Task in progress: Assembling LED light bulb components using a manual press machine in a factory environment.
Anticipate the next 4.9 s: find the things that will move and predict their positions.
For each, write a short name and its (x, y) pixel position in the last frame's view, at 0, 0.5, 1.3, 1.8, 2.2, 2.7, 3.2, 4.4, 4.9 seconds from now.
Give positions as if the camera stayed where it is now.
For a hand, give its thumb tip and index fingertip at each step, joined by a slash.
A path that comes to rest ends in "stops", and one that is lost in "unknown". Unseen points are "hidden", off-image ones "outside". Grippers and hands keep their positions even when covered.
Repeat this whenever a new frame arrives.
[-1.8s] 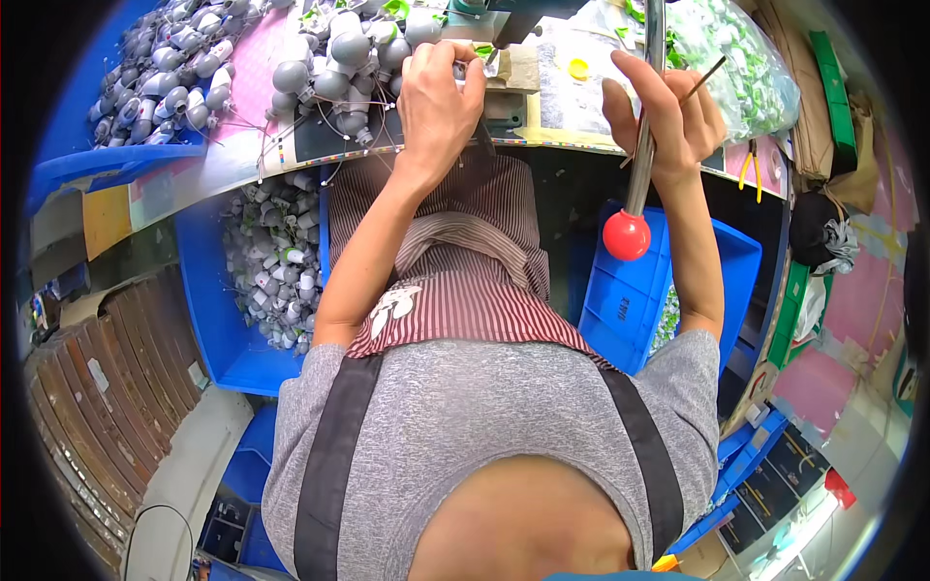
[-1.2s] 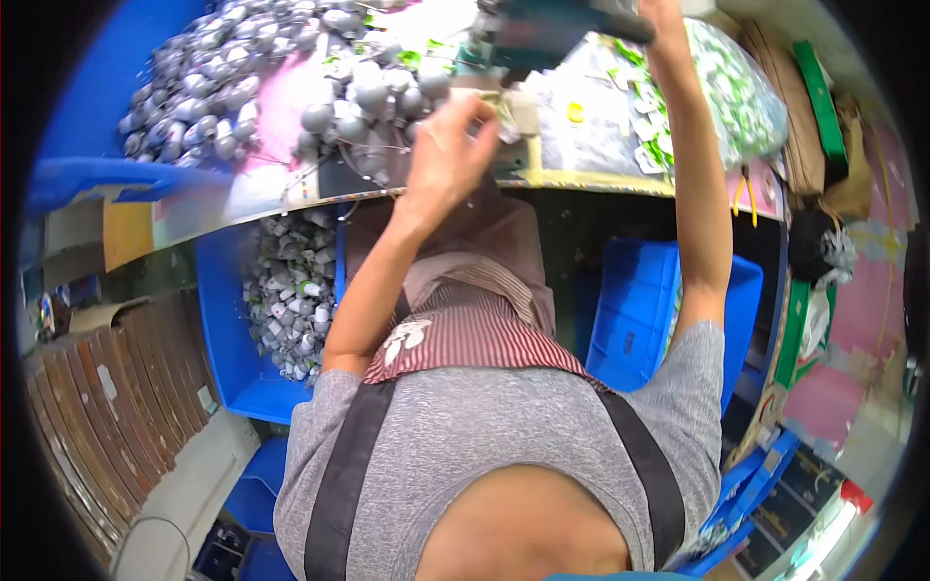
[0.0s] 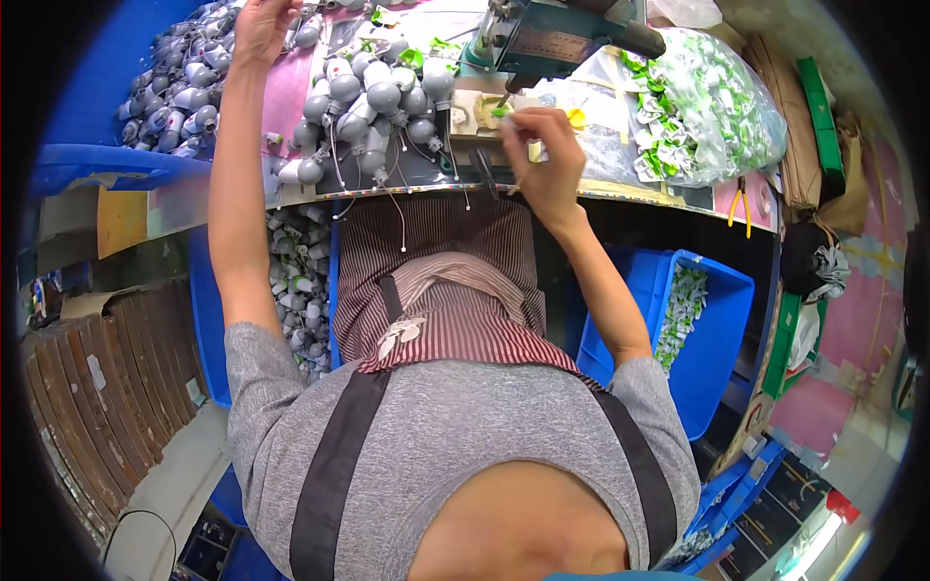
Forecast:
metal press lever with red ball knob: hidden hidden hidden hidden hidden (707, 219) (675, 211) hidden hidden
thin wooden stick: (618, 108) (609, 105) (561, 93) (566, 84) (610, 102) (702, 153) (672, 161) (617, 87) (626, 133)
gray bulb body with wire: (285, 7) (306, 17) (434, 143) (456, 127) (461, 119) (471, 117) (454, 119) (357, 7) hidden
green and white plastic clip: (501, 112) (495, 114) (495, 114) (495, 114) (495, 114) (495, 114) (495, 114) (371, 16) hidden
left hand: outside (292, 14)/outside (462, 128)/(458, 129) (483, 116)/(473, 110) (481, 109)/(473, 106) (486, 111)/(475, 105) (485, 109)/(474, 105) (351, 8)/outside outside
right hand: (507, 125)/(515, 117) (603, 95)/(589, 101) (534, 83)/(522, 100) (555, 71)/(538, 99) outside (667, 74)/(671, 108) (650, 109)/(646, 98) (628, 98)/(628, 88) (598, 97)/(601, 85)

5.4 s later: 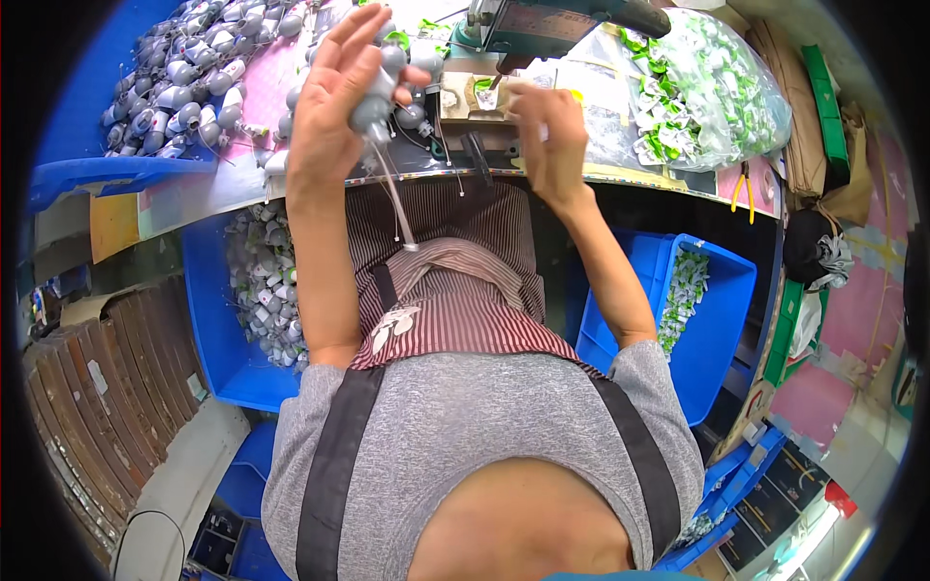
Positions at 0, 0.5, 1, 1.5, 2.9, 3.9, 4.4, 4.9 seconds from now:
thin wooden stick: (623, 103) (623, 95) (556, 74) (531, 68) (705, 138) hidden hidden (629, 24)
gray bulb body with wire: (378, 90) (421, 127) (455, 147) (459, 147) (447, 100) (469, 115) outside hidden
green and white plastic clip: (485, 93) (485, 93) (485, 93) (485, 93) (485, 93) (498, 110) hidden hidden
left hand: (360, 46)/(389, 22) (460, 107)/(458, 105) (493, 147)/(491, 140) (493, 150)/(489, 143) (471, 89)/(458, 86) (482, 111)/(475, 105) outside outside
right hand: (520, 103)/(520, 95) (595, 77)/(590, 92) (537, 57)/(521, 78) (505, 64)/(504, 76) (636, 70)/(651, 79) outside/(600, 6) (586, 62)/(593, 63) (615, 42)/(610, 18)

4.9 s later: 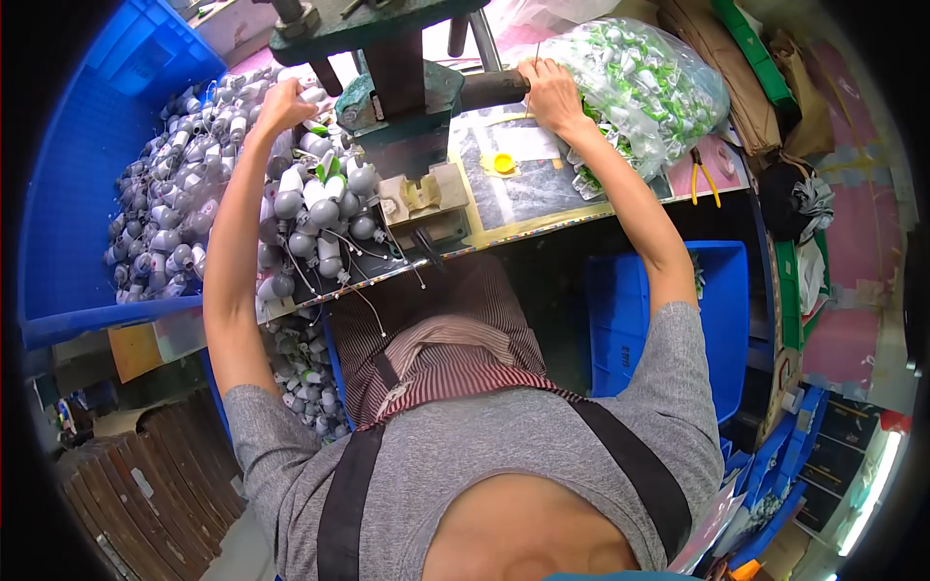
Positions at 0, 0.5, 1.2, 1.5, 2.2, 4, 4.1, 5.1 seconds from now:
thin wooden stick: (536, 61) (509, 106) (451, 214) (515, 154) (494, 147) (591, 208) (584, 211) hidden
gray bulb body with wire: (307, 96) (258, 107) (368, 227) (376, 225) (405, 246) (394, 200) (396, 198) (290, 184)
green and white plastic clip: hidden hidden (412, 190) (415, 191) (415, 191) (415, 191) (415, 191) (288, 160)
left hand: (310, 102)/(296, 89) (240, 88)/(261, 82) (389, 201)/(391, 201) (400, 202)/(399, 203) (438, 234)/(431, 228) (407, 187)/(401, 184) (410, 185)/(403, 182) (302, 160)/(292, 162)
right hand: (530, 85)/(518, 62) (515, 72)/(511, 63) (429, 207)/(422, 195) (499, 137)/(494, 145) (478, 134)/(468, 154) (500, 183)/(515, 176) (500, 195)/(515, 186) (442, 212)/(439, 200)

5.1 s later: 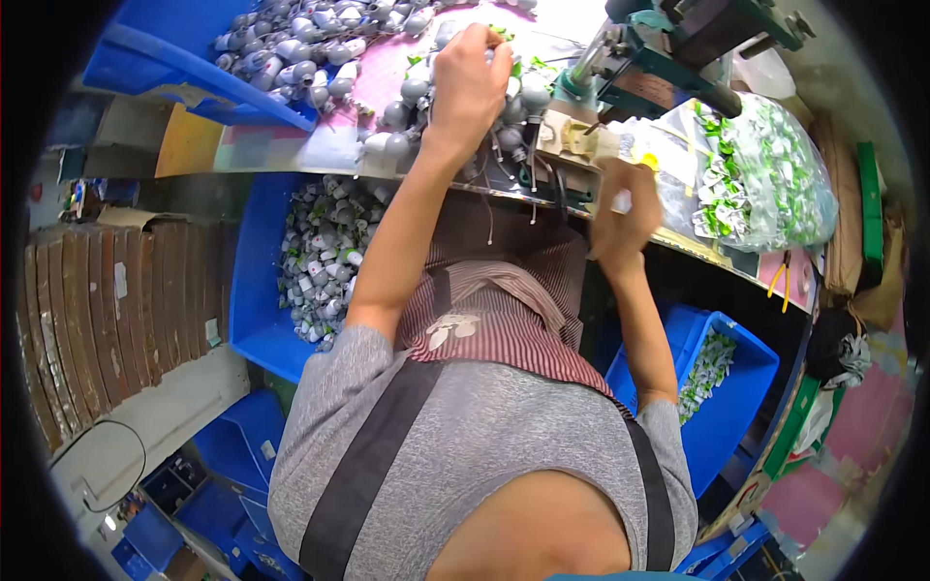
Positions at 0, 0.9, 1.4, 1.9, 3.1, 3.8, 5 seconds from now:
thin wooden stick: hidden (521, 140) (518, 83) hidden (485, 155) (441, 236) (530, 251)
bunch of gray bulbs with green clips: (462, 99) (457, 94) (470, 97) (456, 114) (370, 215) (351, 233) (343, 252)
left hand: (513, 46)/(500, 43) (425, 87)/(409, 70) (482, 50)/(474, 28) (459, 79)/(471, 45) (350, 180)/(332, 168) (367, 223)/(327, 196) (340, 242)/(323, 226)
right hand: (611, 164)/(613, 154) (487, 116)/(525, 80) (475, 67)/(528, 69) (457, 89)/(491, 77) (462, 135)/(466, 107) (411, 187)/(411, 178) (501, 205)/(505, 196)

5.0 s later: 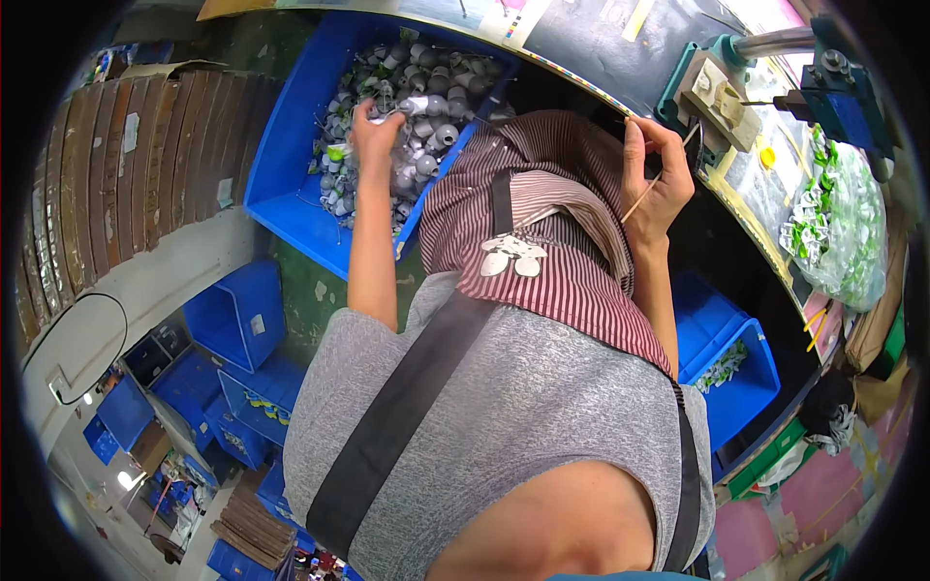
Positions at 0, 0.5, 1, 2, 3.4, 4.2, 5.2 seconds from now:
thin wooden stick: (650, 187) (648, 190) (659, 190) (642, 110) hidden (740, 203) hidden
bunch of gray bulbs with green clips: (404, 123) (397, 121) (410, 111) (443, 101) stops
left hand: (403, 111)/(387, 91) (446, 113)/(448, 73) (405, 69)/(378, 43) outside unknown
right hand: (635, 127)/(641, 120) (633, 123)/(636, 116) (643, 128)/(648, 120) (624, 67)/(633, 75) (730, 217)/(729, 213) (760, 173)/(755, 181) (779, 229)/(788, 239)

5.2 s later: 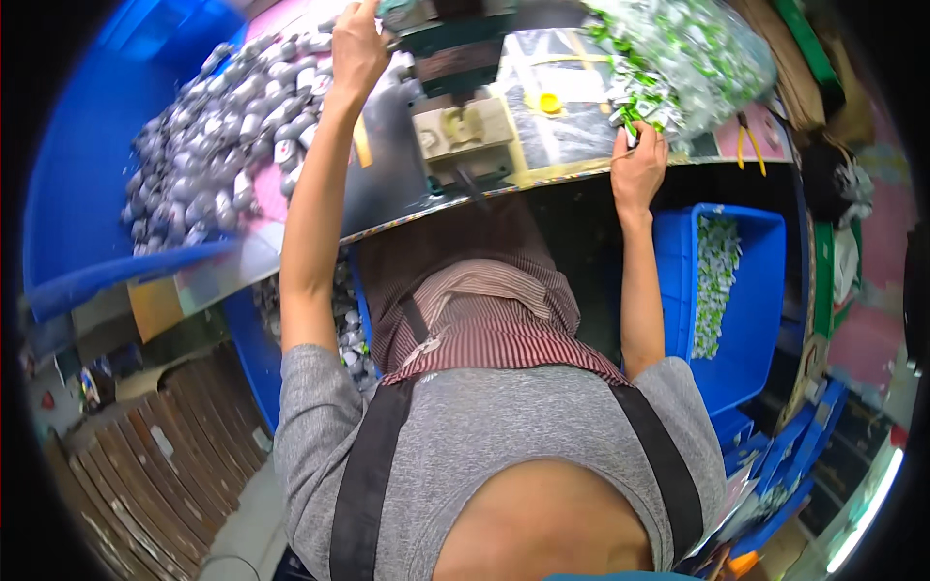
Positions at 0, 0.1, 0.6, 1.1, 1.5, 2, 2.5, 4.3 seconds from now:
thin wooden stick: hidden hidden (507, 181) (568, 89) (591, 79) (558, 83) (494, 91) hidden
gray bulb body with wire: hidden hidden (328, 95) (331, 118) (387, 175) (400, 184) (441, 181) (413, 154)
green and white plastic clip: (631, 132) (616, 122) (471, 128) (450, 125) stops
left hand: (387, 39)/(385, 19) (352, 52)/(353, 51) (344, 102)/(332, 82) (319, 141)/(315, 105) (378, 150)/(390, 132) (425, 160)/(422, 159) (476, 174)/(472, 168) (427, 141)/(419, 141)
right hand: (620, 127)/(635, 123) (610, 124)/(621, 116) (483, 135)/(488, 125) (558, 80)/(547, 84) (558, 71)/(555, 93) (546, 64)/(530, 87) (461, 99)/(465, 111) outside

